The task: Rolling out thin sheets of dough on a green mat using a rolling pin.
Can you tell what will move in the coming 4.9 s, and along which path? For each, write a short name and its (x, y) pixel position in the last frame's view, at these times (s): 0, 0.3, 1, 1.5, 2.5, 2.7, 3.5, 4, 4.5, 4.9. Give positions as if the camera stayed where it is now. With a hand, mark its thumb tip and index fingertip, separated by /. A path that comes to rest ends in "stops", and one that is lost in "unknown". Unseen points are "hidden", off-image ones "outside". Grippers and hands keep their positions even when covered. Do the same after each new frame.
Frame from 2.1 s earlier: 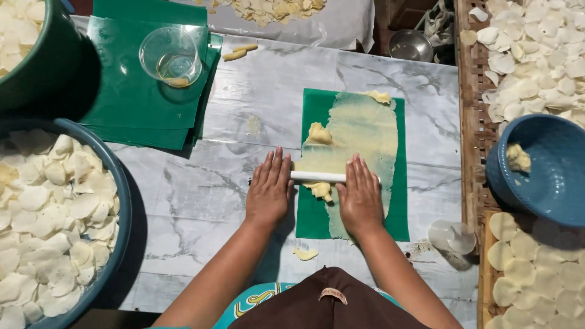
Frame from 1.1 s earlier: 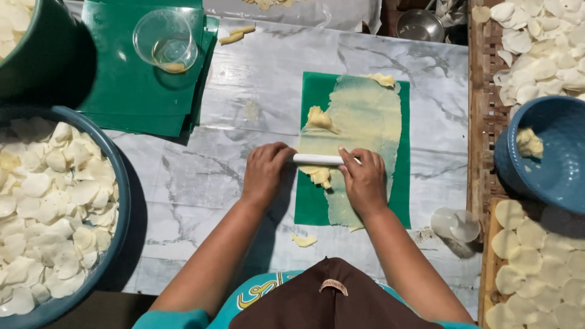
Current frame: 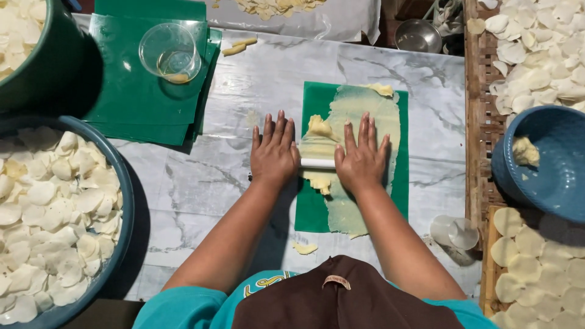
white rolling pin: (317, 164) (316, 180) (317, 188) (318, 177) (323, 166) (321, 173) (320, 186) (320, 218) (323, 196) (321, 169)
left hand: (294, 145)/(291, 120) (292, 177)/(287, 152) (297, 184)/(296, 160) (300, 162)/(292, 138) (302, 129)/(287, 108) (296, 150)/(292, 123) (292, 151)/(282, 128) (296, 221)/(294, 194) (287, 195)/(299, 184) (301, 155)/(295, 133)
right hand: (336, 147)/(347, 124) (341, 180)/(350, 158) (340, 192)/(347, 170) (336, 165)/(347, 146) (348, 132)/(364, 112) (344, 151)/(355, 131) (351, 155)/(361, 136) (346, 220)/(351, 197) (356, 210)/(351, 194) (341, 167)/(355, 145)

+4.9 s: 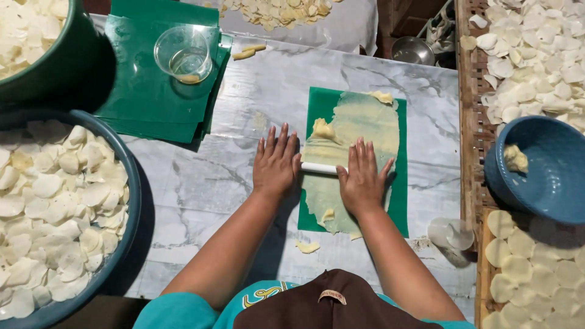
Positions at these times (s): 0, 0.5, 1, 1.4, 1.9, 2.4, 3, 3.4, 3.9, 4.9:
white rolling pin: (319, 168) (319, 144) (315, 165) (321, 134) (323, 131) (315, 148) (320, 114) stops
left hand: (300, 154)/(294, 132) (299, 98)/(289, 80) (295, 144)/(287, 118) (307, 128)/(307, 109) (304, 108)/(297, 90) (298, 154)/(294, 129) (302, 102)/(300, 83) (304, 98)/(300, 76) (309, 83)/(300, 67) (306, 87)/(300, 71)
right hand: (338, 167)/(352, 146) (334, 111)/(349, 91) (323, 173)/(334, 151) (339, 142)/(348, 119) (338, 105)/(349, 90) (334, 164)/(349, 138) (338, 126)/(346, 102) (335, 115)/(350, 94) (334, 96)/(349, 82) (335, 100)/(350, 84)

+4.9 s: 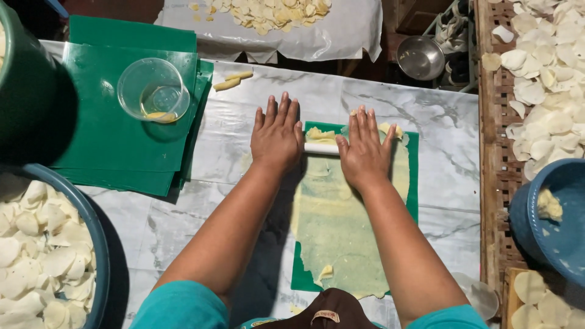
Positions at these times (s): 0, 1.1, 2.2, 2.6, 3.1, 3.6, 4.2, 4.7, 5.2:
white rolling pin: (321, 148) (319, 125) (310, 170) (306, 195) (316, 213) (311, 227) (316, 232) (311, 259) (313, 263)
left hand: (302, 123)/(295, 101) (299, 89)/(287, 64) (289, 171)/(283, 143) (270, 194)/(280, 184) (291, 176)/(290, 156) (291, 222)/(288, 193) (290, 206)/(284, 176) (287, 257)/(281, 228) (281, 259)/(287, 251)
right hand: (335, 137)/(352, 116) (330, 97)/(345, 78) (331, 181)/(340, 155) (341, 208)/(336, 193) (353, 187)/(366, 163) (338, 230)/(350, 205) (342, 210)/(353, 184) (339, 261)/(348, 235) (352, 274)/(347, 258)

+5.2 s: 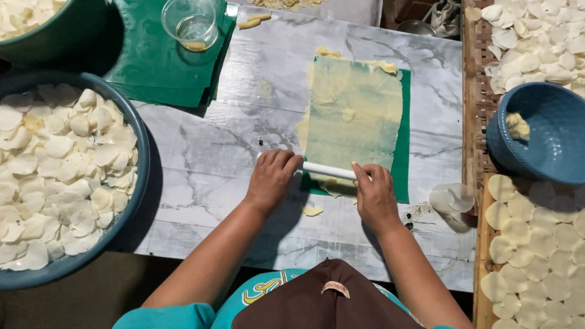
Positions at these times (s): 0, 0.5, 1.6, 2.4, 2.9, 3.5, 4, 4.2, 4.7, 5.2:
white rolling pin: (324, 170) (323, 162) (324, 155) (321, 198) (307, 225) (272, 179) (277, 177) (276, 175) (269, 166) (267, 172)
small scrap of yellow dough: (387, 67) (387, 67) (387, 67) (387, 67) (387, 67) (387, 67) (394, 83) (401, 78) (356, 128) (313, 179)
left hand: (295, 166)/(301, 157) (305, 140)/(298, 121) (308, 114)/(301, 89) (298, 212)/(300, 186) (274, 230)/(279, 218) (252, 198)/(249, 186) (255, 195)/(252, 184) (254, 193)/(251, 183) (248, 189)/(243, 179) (247, 193)/(243, 184)
right hand: (356, 182)/(352, 165) (342, 150)/(353, 133) (349, 130)/(357, 112) (343, 218)/(347, 193) (351, 244)/(349, 229) (397, 117)/(397, 111) (398, 89)/(404, 81) (411, 75)/(416, 71) (357, 130)/(357, 118) (327, 173)/(322, 164)

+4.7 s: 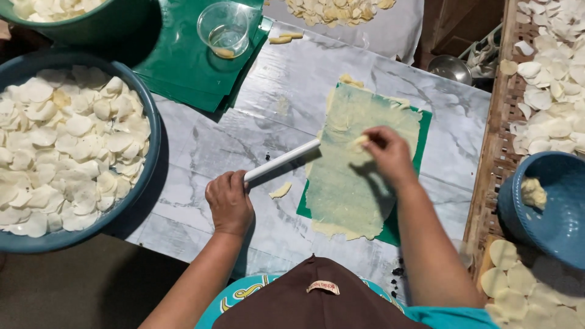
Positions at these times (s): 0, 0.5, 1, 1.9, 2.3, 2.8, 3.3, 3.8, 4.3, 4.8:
white rolling pin: (271, 165) (268, 170) (309, 175) (313, 174) (304, 203) (320, 176) (315, 175) (317, 168) (317, 182) (308, 210)
small scrap of yellow dough: (360, 143) (311, 185) (311, 185) (312, 182) hidden hidden hidden hidden hidden hidden
left hand: (246, 184)/(244, 174) (245, 188)/(242, 178) (292, 174)/(292, 163) (297, 147)/(291, 127) (284, 202)/(286, 178) (291, 168)/(300, 165) (297, 166)/(297, 144) (299, 145)/(296, 124) (301, 147)/(295, 124) (287, 200)/(285, 174)
right hand: (361, 145)/(363, 133) (325, 181)/(322, 172) (333, 169)/(341, 153) (333, 156)/(346, 138) (324, 213)/(333, 190) (347, 193)/(346, 178) (333, 182)/(349, 164) (339, 158)/(355, 142) (344, 157)/(360, 141) (330, 211)/(339, 189)

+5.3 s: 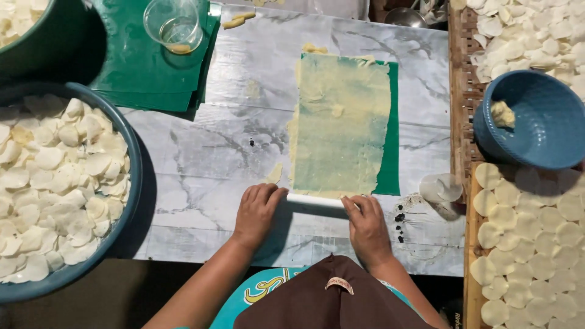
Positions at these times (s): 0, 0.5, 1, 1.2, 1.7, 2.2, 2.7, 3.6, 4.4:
white rolling pin: (313, 201) (344, 127) (343, 97) (343, 94) (344, 77) (349, 64) (351, 40) (344, 39) (338, 126)
left hand: (277, 200)/(285, 189) (316, 130)/(321, 118) (327, 75)/(316, 59) (326, 60)/(315, 42) (328, 63)/(317, 47) (330, 45)/(318, 25) (332, 15)/outside (331, 63)/(317, 72) (331, 149)/(319, 140)
right hand: (349, 212)/(342, 199) (366, 138)/(370, 122) (359, 82)/(375, 66) (358, 69)/(371, 53) (361, 66)/(378, 49) (368, 52)/(386, 32) (369, 14)/outside (540, 71)/(526, 84) (481, 103)/(490, 93)

